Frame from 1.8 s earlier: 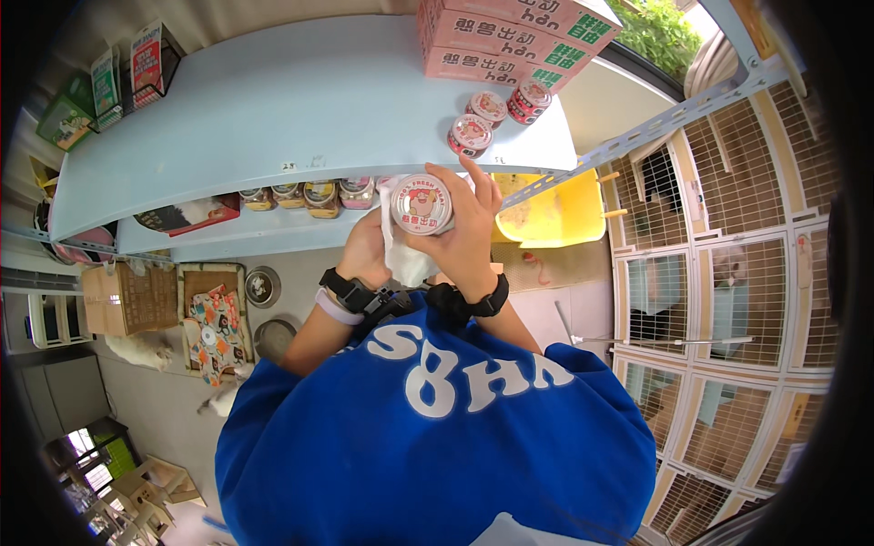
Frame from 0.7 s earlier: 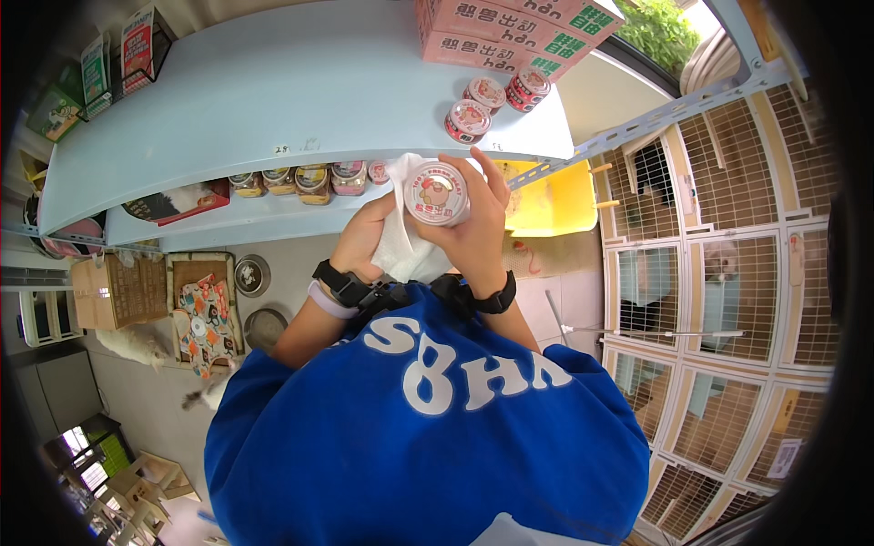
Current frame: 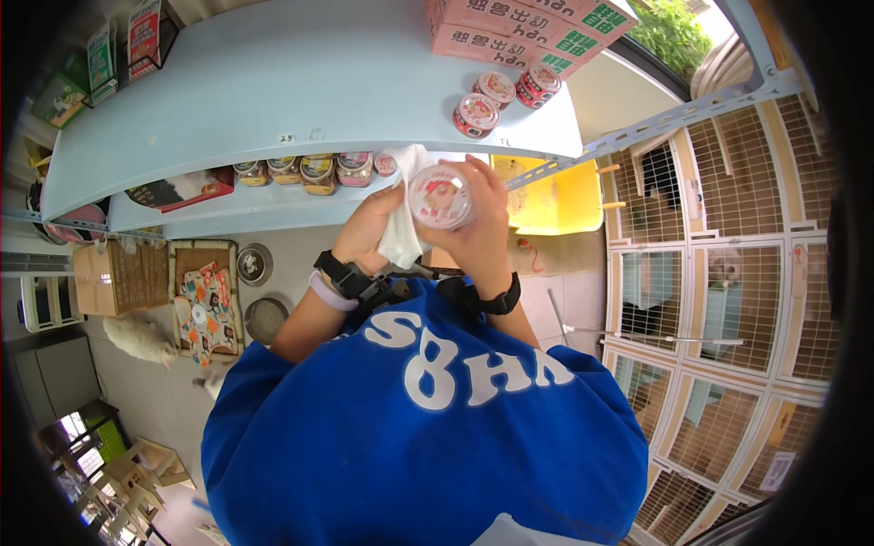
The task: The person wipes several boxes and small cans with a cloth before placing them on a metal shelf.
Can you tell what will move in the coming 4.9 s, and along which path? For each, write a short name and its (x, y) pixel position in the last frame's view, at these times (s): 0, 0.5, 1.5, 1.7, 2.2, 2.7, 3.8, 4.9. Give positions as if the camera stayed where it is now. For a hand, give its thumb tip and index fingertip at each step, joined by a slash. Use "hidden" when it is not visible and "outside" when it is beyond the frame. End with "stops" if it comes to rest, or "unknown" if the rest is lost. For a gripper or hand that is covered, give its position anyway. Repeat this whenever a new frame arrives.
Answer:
white cloth: (402, 218) (412, 206) (345, 180) (306, 190) (266, 258) hidden (428, 176) (437, 161)
small pink-lidded can: (441, 198) (472, 176) (488, 115) stops
small pink-lidded can: (385, 164) (385, 164) (385, 164) (385, 164) (385, 164) hidden hidden (479, 159)
left hand: (404, 183)/(427, 179) (403, 188)/(420, 180) (302, 186)/(324, 162) (253, 216)/(271, 181) (234, 309)/(239, 270) unknown
right hand: (420, 220)/(450, 168) (447, 192)/(488, 149) (466, 125)/(502, 110) (464, 122)/(507, 103) (410, 200)/(413, 185) (393, 185)/(389, 165) (416, 200)/(428, 146) (451, 182)/(475, 121)

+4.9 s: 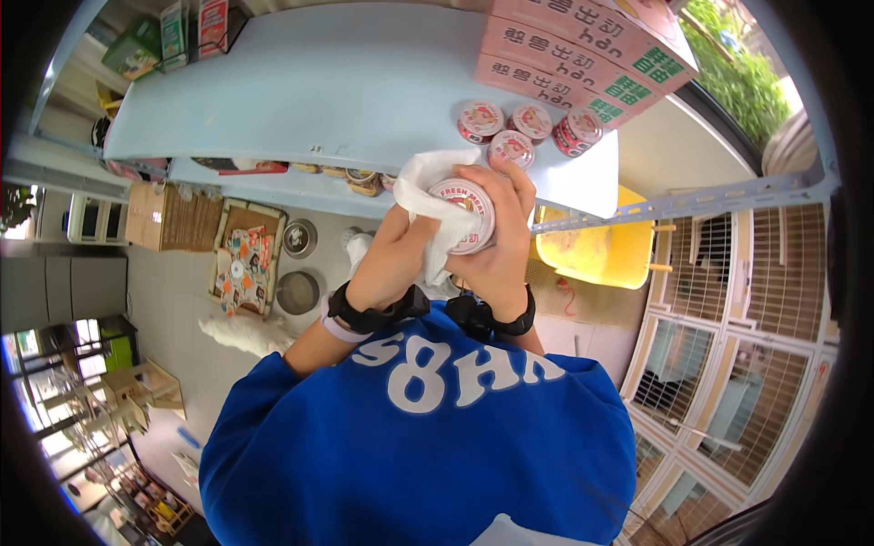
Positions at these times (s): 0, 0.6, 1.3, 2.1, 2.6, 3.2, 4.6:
white cloth: (432, 205) (457, 212) (453, 212) (459, 213) (438, 200) (432, 230) (477, 222)
small pink-lidded can: (462, 216) hidden hidden hidden (468, 216) (482, 214) (575, 195)
left hand: (430, 211)/(441, 194) (457, 212)/(469, 182) (452, 226)/(474, 195) (474, 235)/(481, 188) (441, 193)/(464, 182) (443, 215)/(458, 188) (543, 507)/(547, 503)
right hand: (432, 232)/(463, 177) (436, 246)/(477, 200) (434, 253)/(469, 193) (432, 242)/(468, 187) (438, 230)/(478, 185) (435, 232)/(498, 179) (530, 199)/(616, 171)

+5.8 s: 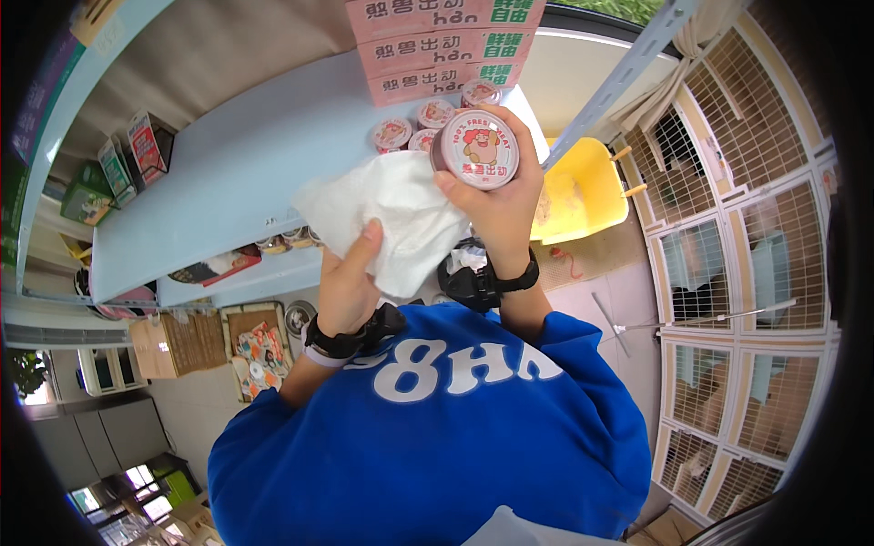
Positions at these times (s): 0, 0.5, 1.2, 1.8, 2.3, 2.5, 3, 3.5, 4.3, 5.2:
white cloth: (385, 218) (333, 237) (377, 243) (355, 251) (333, 264) (342, 259) (334, 266) (339, 275) (338, 293) (354, 243)
small pink-lidded can: (423, 142) (423, 142) (423, 142) (423, 142) (423, 142) (423, 142) (423, 142) (396, 171) (366, 182) (366, 182)
small pink-lidded can: (478, 150) (416, 194) (425, 213) (501, 96) (488, 129) (450, 136) (432, 138) (403, 151) (365, 160) (365, 160)
small pink-lidded can: (436, 115) (436, 115) (436, 115) (436, 115) (436, 115) (436, 115) (436, 115) (436, 115) (420, 121) (360, 134)
left hand: (375, 226)/(373, 191) (322, 225)/(360, 196) (385, 232)/(394, 221) (344, 231)/(364, 222) (329, 241)/(350, 230) (337, 239)/(359, 225) (331, 249)/(351, 234) (326, 249)/(347, 239) (328, 260)/(342, 259) (369, 195)/(314, 166)
right hand: (436, 176)/(484, 112) (382, 223)/(414, 153) (403, 236)/(422, 181) (478, 98)/(503, 82) (460, 138)/(490, 116) (425, 152)/(454, 120) (412, 160)/(438, 121) (390, 175)/(411, 133) (422, 133)/(435, 100) (396, 138)/(389, 93)

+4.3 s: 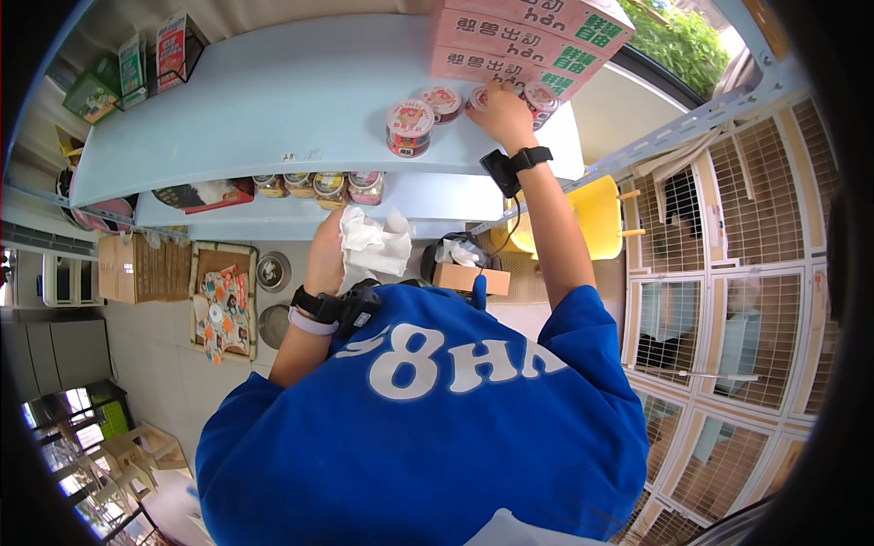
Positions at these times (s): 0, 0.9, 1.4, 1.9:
white cloth: (374, 246) (414, 196) stops
small pink-lidded can: (408, 143) (408, 143) (412, 139) (359, 134)
small pink-lidded can: (410, 121) (410, 121) (410, 120) (357, 113)
small pink-lidded can: (481, 101) (442, 90) stops
stack of small red-pink cans: (539, 104) (539, 104) (506, 104) (450, 99)
left hand: (345, 211)/(360, 214) (409, 156)/(361, 109) (424, 143)/(408, 100) (371, 132)/(346, 93)
right hand: (471, 115)/(493, 88) (450, 110)/(458, 65) (495, 118)/(516, 83) (435, 128)/(468, 77)

